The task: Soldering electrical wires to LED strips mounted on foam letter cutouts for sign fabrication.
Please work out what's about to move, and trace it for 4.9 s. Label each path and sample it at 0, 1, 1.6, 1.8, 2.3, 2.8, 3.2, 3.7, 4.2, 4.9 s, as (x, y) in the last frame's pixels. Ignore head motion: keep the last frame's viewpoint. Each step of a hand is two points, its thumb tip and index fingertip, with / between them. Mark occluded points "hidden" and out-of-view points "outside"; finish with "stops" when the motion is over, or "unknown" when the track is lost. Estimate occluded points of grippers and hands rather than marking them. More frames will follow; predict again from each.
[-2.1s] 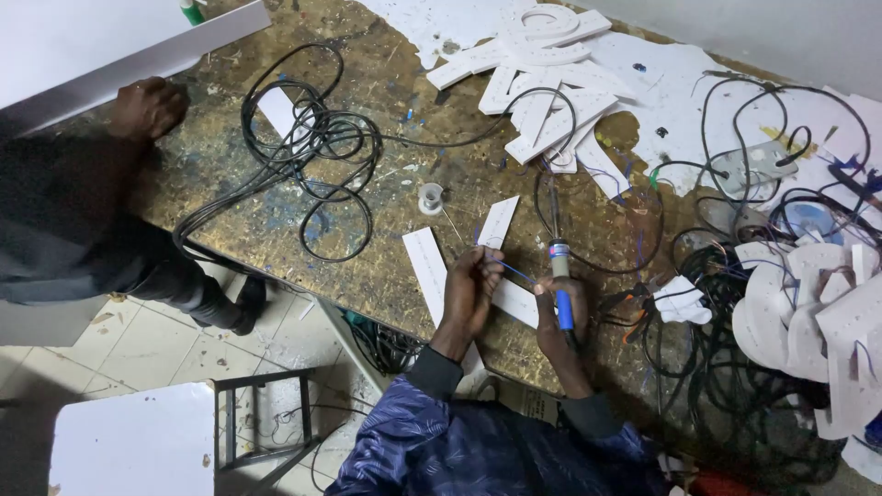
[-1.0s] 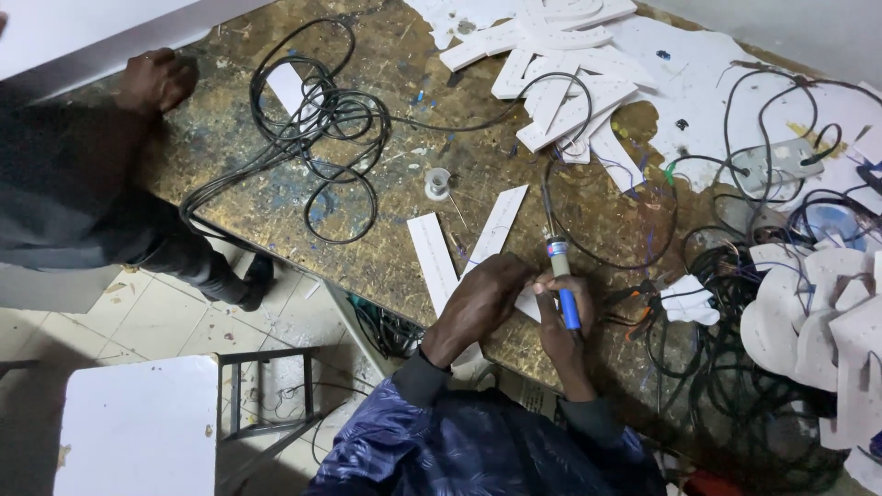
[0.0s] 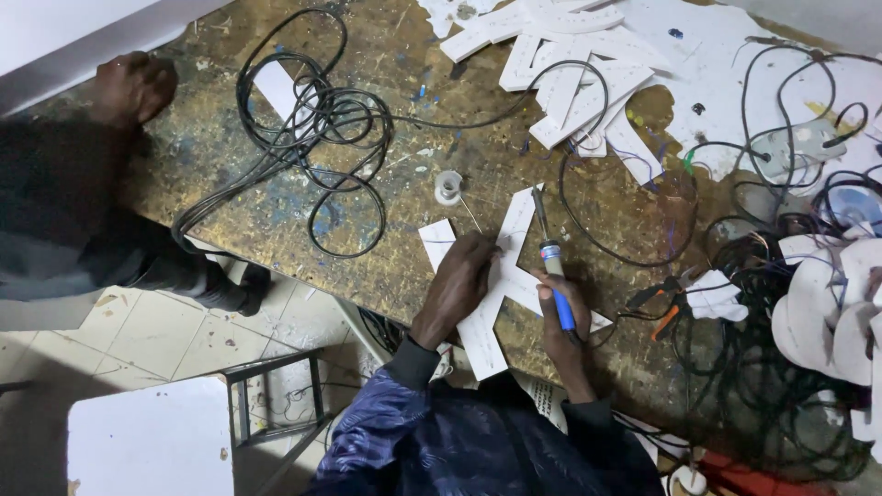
blue-handled soldering iron: (553, 262) (578, 263) (547, 250) (545, 231) (555, 227) (554, 239) (546, 227) (558, 255) (542, 238) (566, 291)
white foam letter K: (493, 278) (499, 273) (495, 276) (499, 273) (518, 283) (523, 290) (520, 286) (519, 285) (525, 281) (530, 294)
short blue wire: hidden (457, 223) (439, 222) (437, 246) hidden hidden hidden (468, 208) stops
left hand: (496, 260)/(504, 255) (495, 238)/(497, 233) (483, 252)/(485, 249) (482, 264)/(480, 261) (518, 284)/(525, 264) (506, 242)/(508, 239) (471, 217)/(479, 210) (511, 249)/(523, 243) (495, 252)/(514, 228) (493, 251)/(504, 248)
right hand: (544, 289)/(542, 278) (595, 289)/(600, 260) (520, 277)/(526, 260) (521, 261)/(525, 247) (532, 256)/(535, 240) (510, 276)/(530, 255) (515, 277)/(528, 244) (506, 298)/(537, 273) (521, 287)/(531, 257) (564, 318)/(568, 303)

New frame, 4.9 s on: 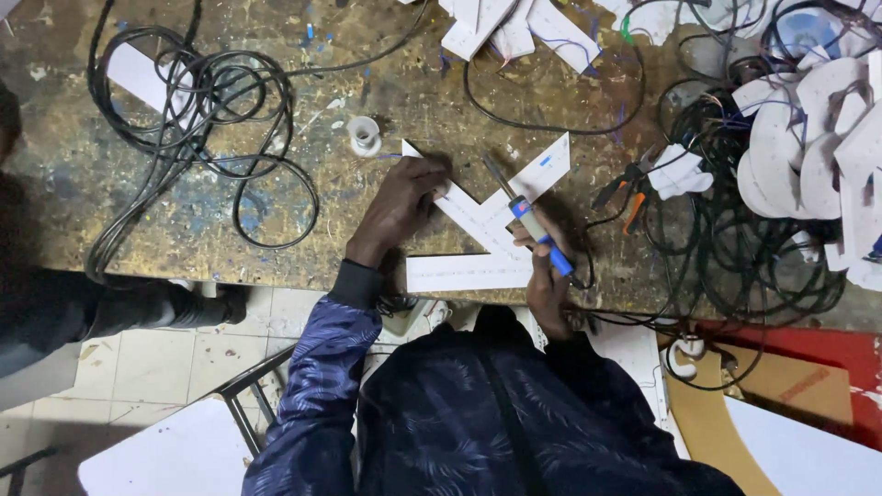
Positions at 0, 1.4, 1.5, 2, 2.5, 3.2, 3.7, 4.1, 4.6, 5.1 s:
right hand: (530, 243)/(531, 226) (554, 238)/(538, 225) (555, 238)/(539, 225) (557, 238)/(538, 227) (552, 240)/(538, 227) (551, 240)/(537, 227) (550, 239)/(536, 225) (551, 239)/(536, 225) (551, 240)/(537, 226) (560, 239)/(544, 225)

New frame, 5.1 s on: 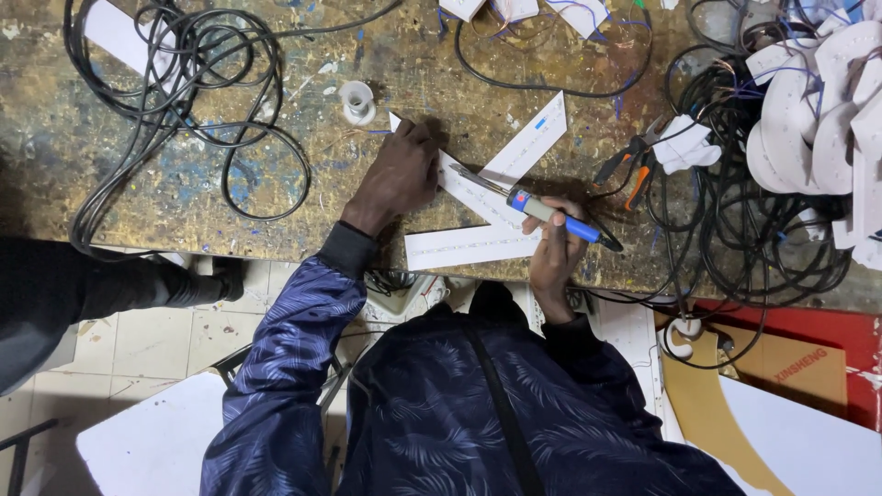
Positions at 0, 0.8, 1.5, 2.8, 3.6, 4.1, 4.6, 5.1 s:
blue-handled soldering iron: (528, 204) (529, 198) (580, 104) (511, 150) (549, 142) (559, 135) (581, 135) (643, 118)
white foam letter K: (484, 197) (484, 197) (484, 197) (484, 197) (479, 192) (499, 188) stops
short blue wire: (382, 132) (383, 133) hidden hidden (422, 184) stops
left hand: (438, 167)/(443, 155) (441, 171)/(444, 155) (442, 161)/(450, 149) (439, 187)/(445, 154) (431, 202)/(423, 159) (458, 219)/(451, 163) (434, 149)/(436, 128) (493, 144)/(500, 99)
right hand: (561, 216)/(545, 201) (564, 209)/(549, 194) (584, 120)/(579, 106) (526, 171)/(522, 140) (572, 163)/(568, 132) (579, 157)/(575, 129) (602, 154)/(601, 130) (657, 127)/(644, 123)

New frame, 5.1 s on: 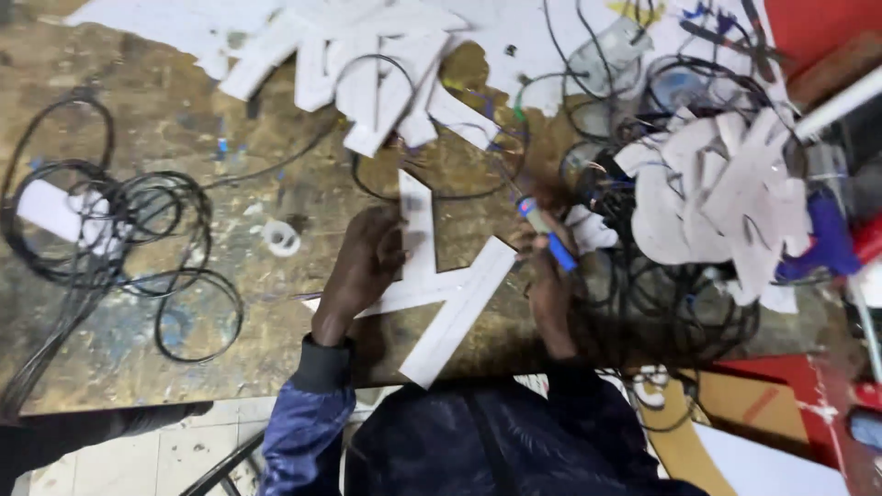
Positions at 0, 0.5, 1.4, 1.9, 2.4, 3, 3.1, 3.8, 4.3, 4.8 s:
blue-handled soldering iron: (533, 216) (568, 207) (552, 198) (562, 194) (512, 207) (583, 180) (585, 178) (441, 223) (408, 248) (417, 281)
short brown wire: hidden hidden hidden (509, 186) (487, 237) (453, 253) (448, 256) (408, 276) (323, 306) (335, 311)
left hand: (404, 258)/(403, 220) (480, 199)/(481, 188) (467, 168)/(464, 157) (509, 196)/(513, 165) (488, 243)/(487, 238) (461, 206)/(459, 196) (455, 201)/(456, 196) (402, 288)/(405, 274) (306, 272)/(299, 260) (334, 301)/(343, 286)
right hand: (545, 225)/(537, 219) (572, 230)/(573, 207) (556, 219)/(553, 201) (560, 221)/(557, 198) (499, 243)/(503, 232) (564, 208)/(574, 206) (567, 213)/(585, 206) (429, 263)/(441, 252) (394, 288)/(394, 276) (433, 311)/(435, 274)

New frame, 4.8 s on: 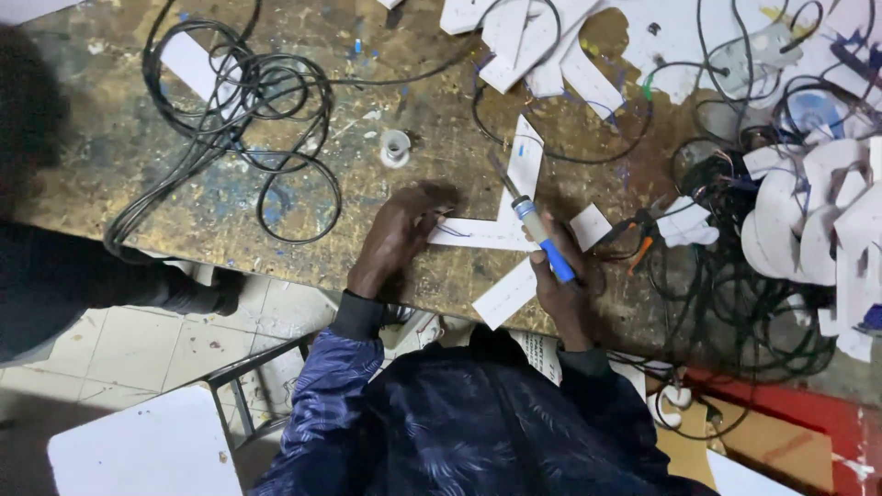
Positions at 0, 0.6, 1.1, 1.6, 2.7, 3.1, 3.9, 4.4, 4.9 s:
blue-handled soldering iron: (528, 216) (542, 256) (545, 266) (543, 267) (542, 267) (547, 265) (549, 260) (548, 258) (568, 249)
short brown wire: (448, 220) (466, 225) (468, 230) (469, 232) (467, 232) (469, 230) (468, 228) (469, 229) (460, 223)
left hand: (451, 211)/(462, 199) (469, 233)/(472, 231) (466, 234)/(469, 232) (464, 235)/(466, 233) (463, 235)/(465, 232) (465, 235)/(469, 229) (469, 231)/(475, 225) (466, 236)/(472, 227) (471, 241)/(479, 208)
right hand: (535, 249)/(547, 214) (561, 272)/(553, 258) (570, 276)/(559, 265) (568, 279)/(557, 269) (568, 278)/(556, 267) (572, 277)/(559, 268) (578, 271)/(564, 261) (577, 270)/(564, 259) (586, 272)/(591, 253)

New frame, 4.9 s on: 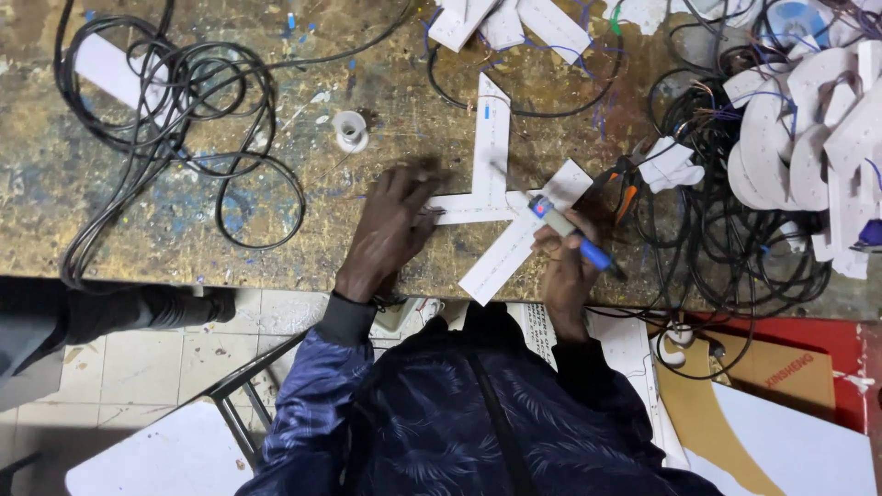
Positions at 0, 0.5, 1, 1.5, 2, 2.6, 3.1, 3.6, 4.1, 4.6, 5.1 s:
blue-handled soldering iron: (549, 214) (579, 194) (605, 197) (592, 206) (598, 198) (683, 222) (830, 238) outside outside outside (843, 137)
white foam letter K: (491, 207) (488, 209) (494, 200) (487, 208) (454, 197) (513, 200) (739, 150) outside outside outside outside
short blue wire: (370, 195) (370, 195) (370, 195) (403, 208) (366, 166) (489, 96) (871, 28) outside outside outside outside
short brown wire: (433, 203) (421, 199) (421, 199) (418, 206) (378, 166) hidden hidden hidden hidden hidden hidden
left hand: (445, 221)/(448, 185) (523, 186)/(516, 170) (529, 110)/(518, 80) (505, 185)/(492, 150) (495, 165)/(485, 141) (544, 224)/(573, 201) (741, 216)/(761, 215) (841, 149)/outside (877, 96)/outside (881, 116)/(858, 67) (698, 144)/(690, 128)
right hand: (570, 235)/(573, 214) (575, 230)/(585, 201) (592, 197)/(590, 202) (577, 229)/(591, 207) (585, 225)/(605, 201) (648, 245)/(679, 231) (794, 242)/(808, 235) outside outside outside (786, 170)/(808, 147)

